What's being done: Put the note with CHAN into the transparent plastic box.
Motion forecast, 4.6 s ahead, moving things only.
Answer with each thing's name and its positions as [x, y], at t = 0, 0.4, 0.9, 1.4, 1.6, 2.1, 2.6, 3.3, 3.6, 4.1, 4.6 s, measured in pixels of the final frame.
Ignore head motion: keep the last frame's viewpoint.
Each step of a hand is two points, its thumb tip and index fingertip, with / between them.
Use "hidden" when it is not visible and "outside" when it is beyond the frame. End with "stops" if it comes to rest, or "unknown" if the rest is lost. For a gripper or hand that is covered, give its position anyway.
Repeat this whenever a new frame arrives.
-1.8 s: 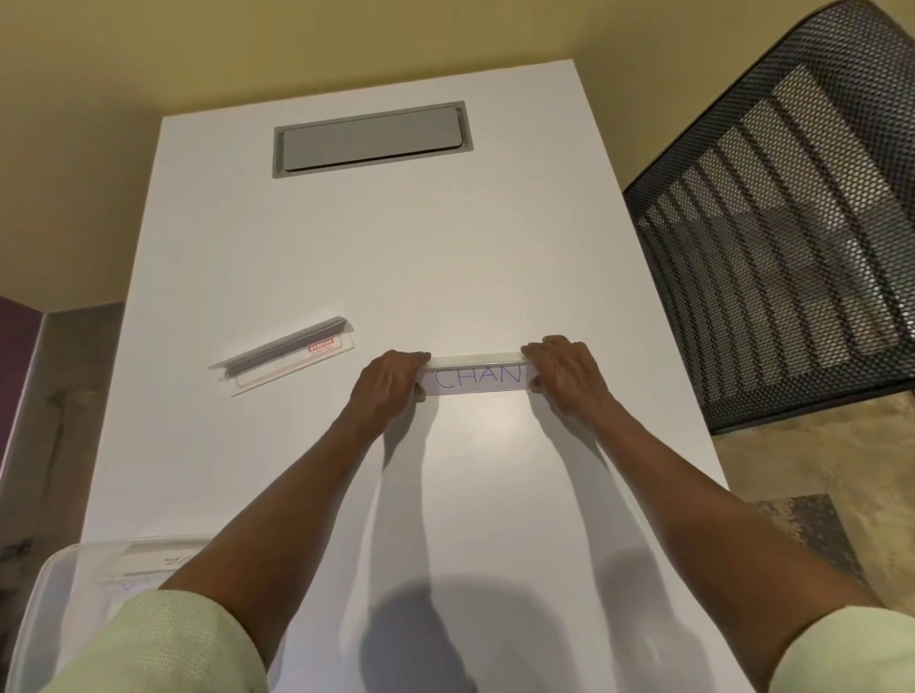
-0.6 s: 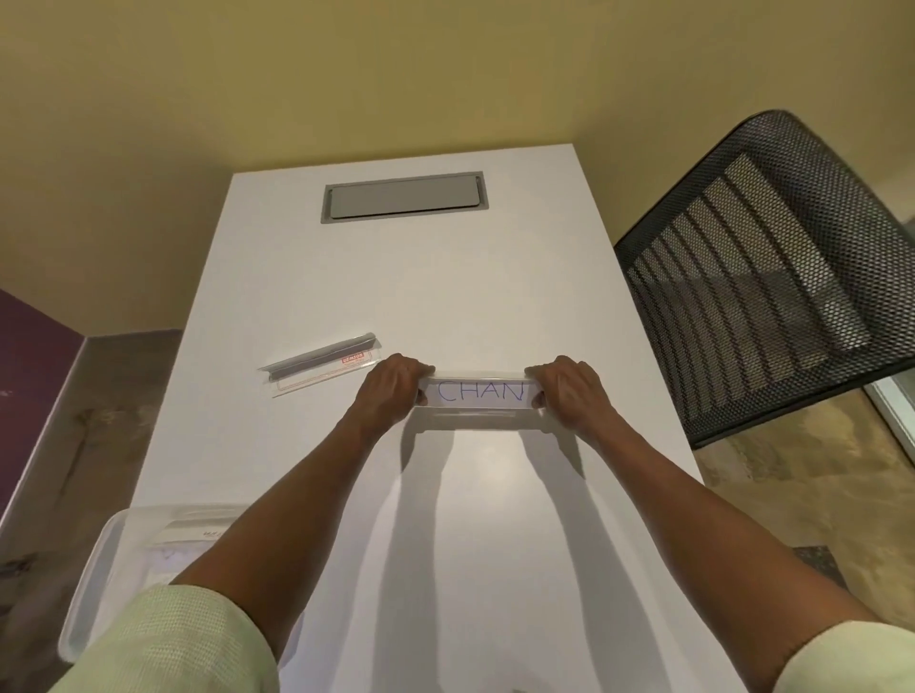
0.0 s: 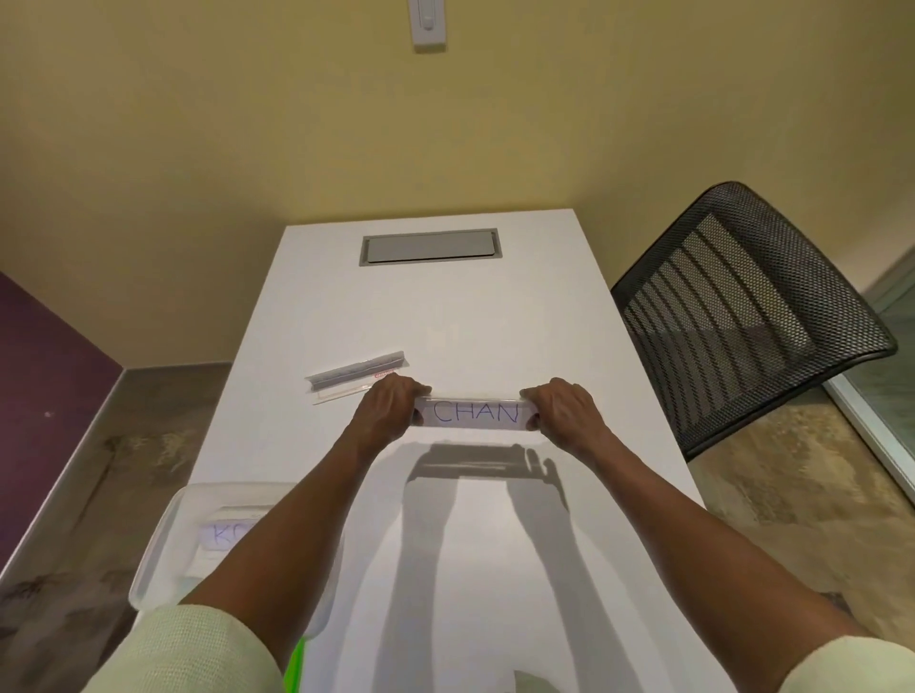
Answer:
CHAN name note: [476, 413] [436, 437] [364, 469] [282, 497] [256, 512] [221, 547] [235, 565] [239, 579] [242, 581] [244, 582] [258, 586]
left hand: [413, 411]/[421, 386] [369, 440]/[382, 412] [286, 473]/[305, 441] [201, 505]/[221, 467] [176, 521]/[196, 481] [141, 562]/[166, 523] [156, 577]/[178, 549] [164, 564]/[181, 558] [169, 560]/[185, 561] [178, 560]/[193, 560] [220, 565]/[193, 559]
right hand: [541, 414]/[530, 393] [507, 444]/[499, 423] [430, 477]/[426, 450] [340, 509]/[352, 495] [310, 522]/[329, 508] [273, 558]/[289, 534] [288, 555]/[292, 541] [282, 560]/[289, 557] [295, 566]/[292, 572] [275, 552]/[287, 559] [265, 545]/[282, 547]

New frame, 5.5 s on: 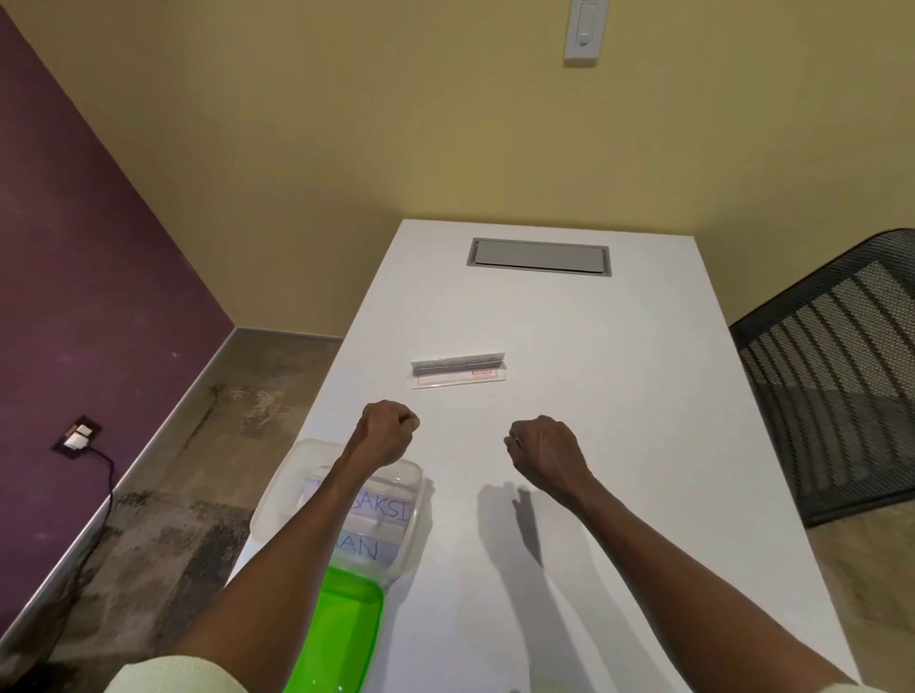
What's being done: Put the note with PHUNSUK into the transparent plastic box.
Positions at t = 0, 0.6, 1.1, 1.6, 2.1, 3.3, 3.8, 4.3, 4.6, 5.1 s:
PHUNSUK name note: [457, 369] [457, 369] [457, 369] [460, 369] [463, 370] [506, 379] stops
left hand: [405, 425]/[414, 437] [404, 383]/[411, 397] [400, 353]/[406, 365] [406, 354]/[404, 361] [416, 360]/[414, 358] [458, 383]/[460, 384] [454, 391]/[452, 396] [448, 385]/[452, 372] [450, 386]/[452, 370] [457, 385]/[461, 377]
right hand: [520, 441]/[533, 452] [535, 400]/[546, 407] [528, 364]/[533, 374] [515, 348]/[519, 360] [516, 352]/[519, 365] [555, 388]/[557, 386] [554, 399]/[554, 402] [556, 404]/[562, 394] [560, 393]/[556, 368] [557, 389]/[555, 384]

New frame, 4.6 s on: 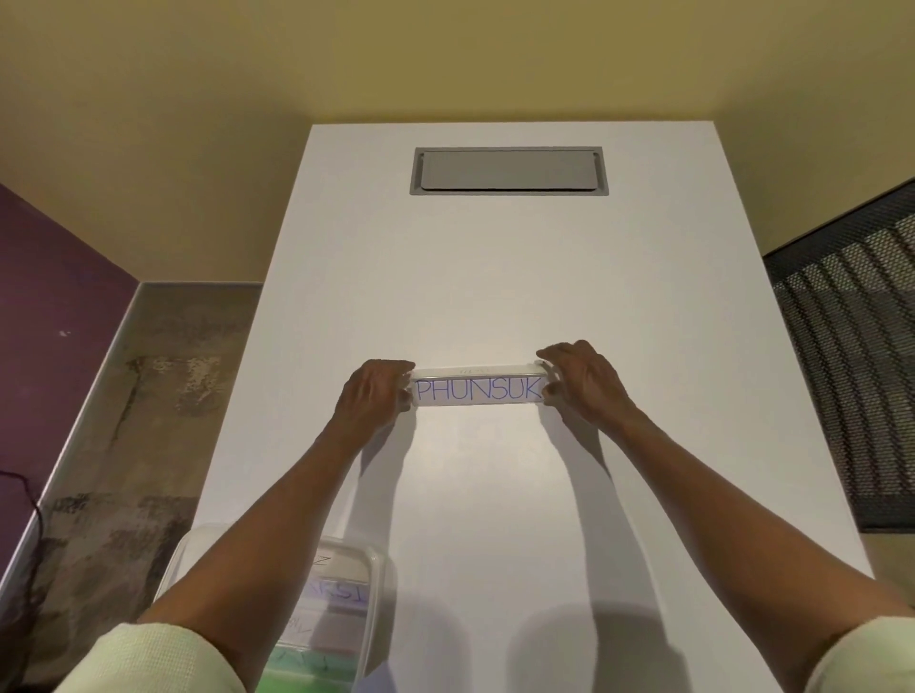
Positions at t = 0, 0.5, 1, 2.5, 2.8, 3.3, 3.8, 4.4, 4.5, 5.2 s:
PHUNSUK name note: [479, 386] [481, 386] [479, 387] [402, 515] [348, 564] [266, 604] [255, 610] [260, 607] [263, 604] [267, 602]
left hand: [403, 400]/[403, 374] [412, 397]/[416, 381] [409, 381]/[415, 381] [279, 488]/[308, 462] [215, 534]/[251, 501] [135, 576]/[172, 556] [154, 577]/[184, 562] [174, 567]/[196, 573] [182, 560]/[203, 567] [195, 561]/[217, 566]
right hand: [554, 392]/[546, 356] [549, 388]/[546, 377] [548, 373]/[536, 370] [513, 518]/[519, 520] [458, 571]/[474, 573] [357, 615]/[376, 597] [330, 620]/[343, 599] [369, 639]/[346, 639] [368, 625]/[347, 635] [357, 605]/[348, 630]

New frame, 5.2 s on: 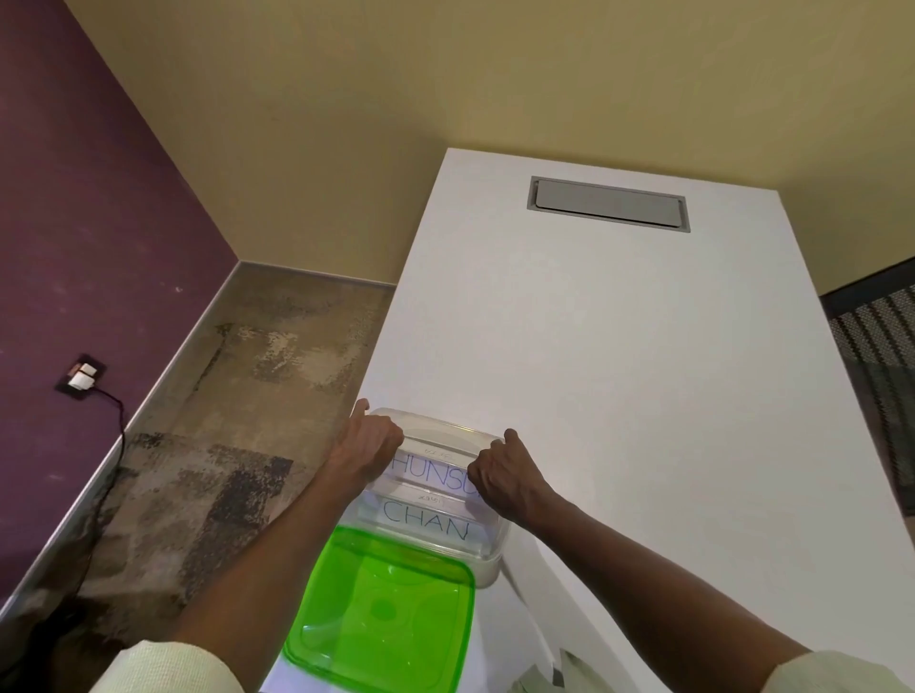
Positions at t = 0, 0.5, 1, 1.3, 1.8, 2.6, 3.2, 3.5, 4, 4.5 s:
PHUNSUK name note: [430, 472] [429, 470] [638, 400] stops
transparent plastic box: [427, 492] [427, 492] [427, 492] [427, 492] [431, 488] [435, 486] [521, 439] [582, 421] [642, 407] [649, 409]
left hand: [376, 433]/[384, 445] [374, 434]/[389, 438] [377, 432]/[374, 412] [358, 438]/[343, 441] [339, 458]/[343, 460] [346, 466]/[357, 470] [431, 425]/[446, 431] [497, 405]/[510, 418] [562, 385]/[574, 397] [570, 386]/[579, 391]
right hand: [506, 480]/[505, 491] [510, 489]/[503, 495] [521, 477]/[521, 479] [529, 472]/[535, 469] [513, 496]/[540, 525] [512, 511]/[517, 531] [621, 461]/[630, 481] [690, 438]/[695, 458] [739, 426]/[753, 450] [737, 419]/[763, 431]

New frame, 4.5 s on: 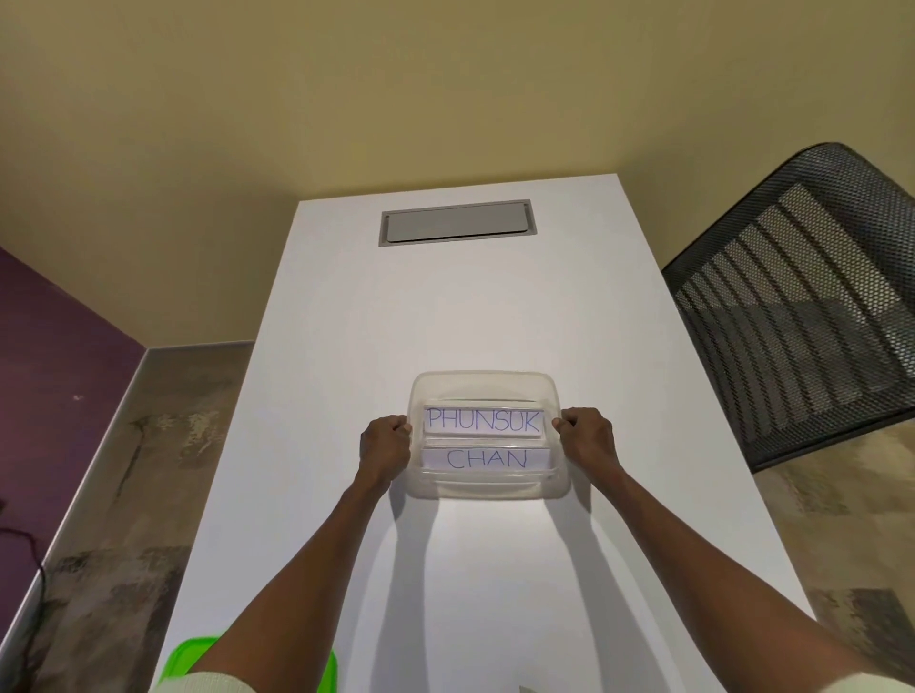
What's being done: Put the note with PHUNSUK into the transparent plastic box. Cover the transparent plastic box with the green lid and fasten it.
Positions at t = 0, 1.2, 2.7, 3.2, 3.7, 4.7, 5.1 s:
green lid: [236, 669] [236, 669] outside [267, 685] [315, 582] [466, 405] [478, 383]
left hand: [402, 431]/[409, 435] [329, 475]/[333, 470] outside outside/[159, 683] [199, 597]/[195, 581] [350, 440]/[345, 413] [373, 420]/[370, 405]
right hand: [563, 425]/[575, 436] [506, 417]/[507, 421] outside [335, 684]/outside [374, 594]/[379, 592] [563, 426]/[563, 400] [599, 380]/[591, 365]

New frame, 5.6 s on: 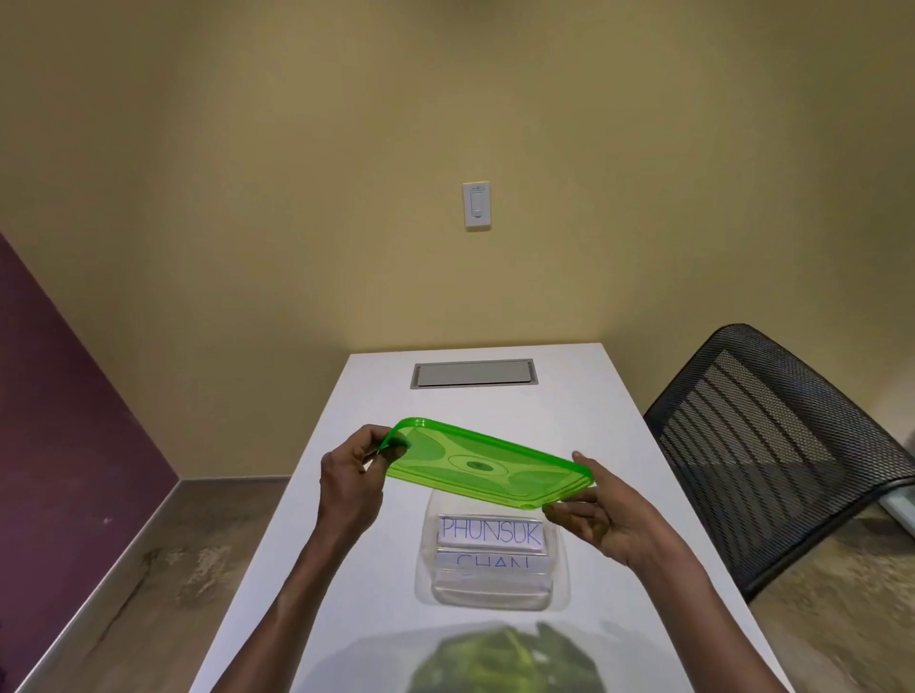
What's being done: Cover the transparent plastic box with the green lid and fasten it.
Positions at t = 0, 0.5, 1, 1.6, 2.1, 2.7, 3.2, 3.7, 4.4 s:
green lid: [480, 464] [480, 464] [486, 475] [484, 507] [488, 516] stops
left hand: [398, 447]/[403, 444] [386, 454]/[388, 423] [408, 477]/[407, 464] [415, 517]/[412, 500] [423, 529]/[429, 509] [425, 534]/[430, 516] [427, 542]/[433, 532] [427, 541]/[427, 536] [526, 550]/[505, 503]
right hand: [567, 457]/[558, 497] [549, 476]/[542, 473] [554, 475]/[564, 454] [543, 520]/[557, 499] [546, 537]/[548, 526] [546, 543]/[553, 529] [545, 552]/[553, 515] [543, 553]/[558, 528] [545, 506]/[552, 523]

